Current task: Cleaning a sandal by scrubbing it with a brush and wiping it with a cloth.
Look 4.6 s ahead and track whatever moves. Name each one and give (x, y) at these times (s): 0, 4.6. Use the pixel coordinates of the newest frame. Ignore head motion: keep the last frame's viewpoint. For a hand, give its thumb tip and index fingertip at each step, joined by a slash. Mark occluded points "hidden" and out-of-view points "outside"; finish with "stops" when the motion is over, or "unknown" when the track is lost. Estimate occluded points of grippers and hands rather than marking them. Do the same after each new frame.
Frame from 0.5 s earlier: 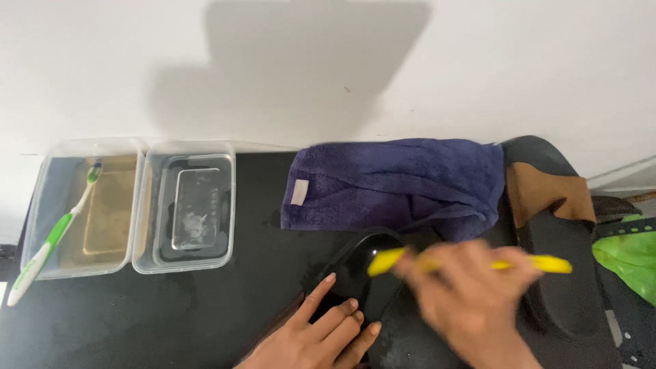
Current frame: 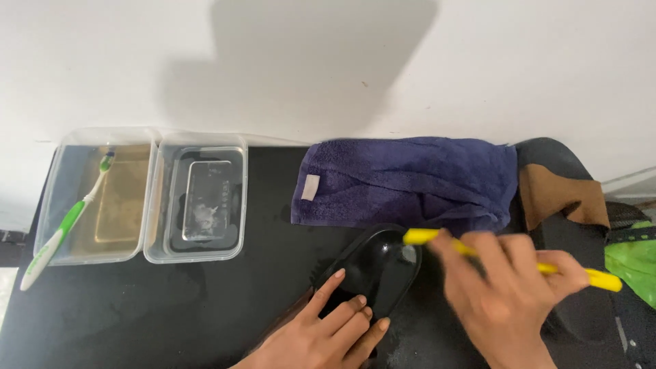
yellow scrub brush: (510, 259) (482, 264)
black sandal with brown strap: (354, 292) (365, 312)
left hand: (366, 326)/(389, 322) outside
right hand: (445, 221)/(433, 248) (427, 278)/(434, 258)

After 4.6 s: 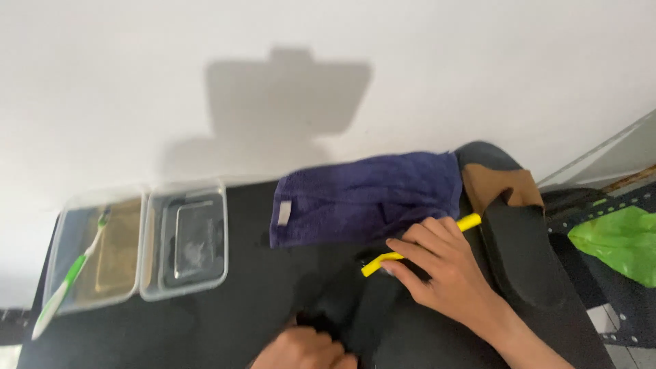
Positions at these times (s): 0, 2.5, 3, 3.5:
yellow scrub brush: (422, 244) (483, 218) (411, 277) (416, 338)
black sandal with brown strap: (343, 313) hidden (331, 303) (332, 294)
right hand: (381, 264)/(385, 246) (408, 223)/(420, 229) (377, 301)/(378, 284) (410, 338)/(404, 357)

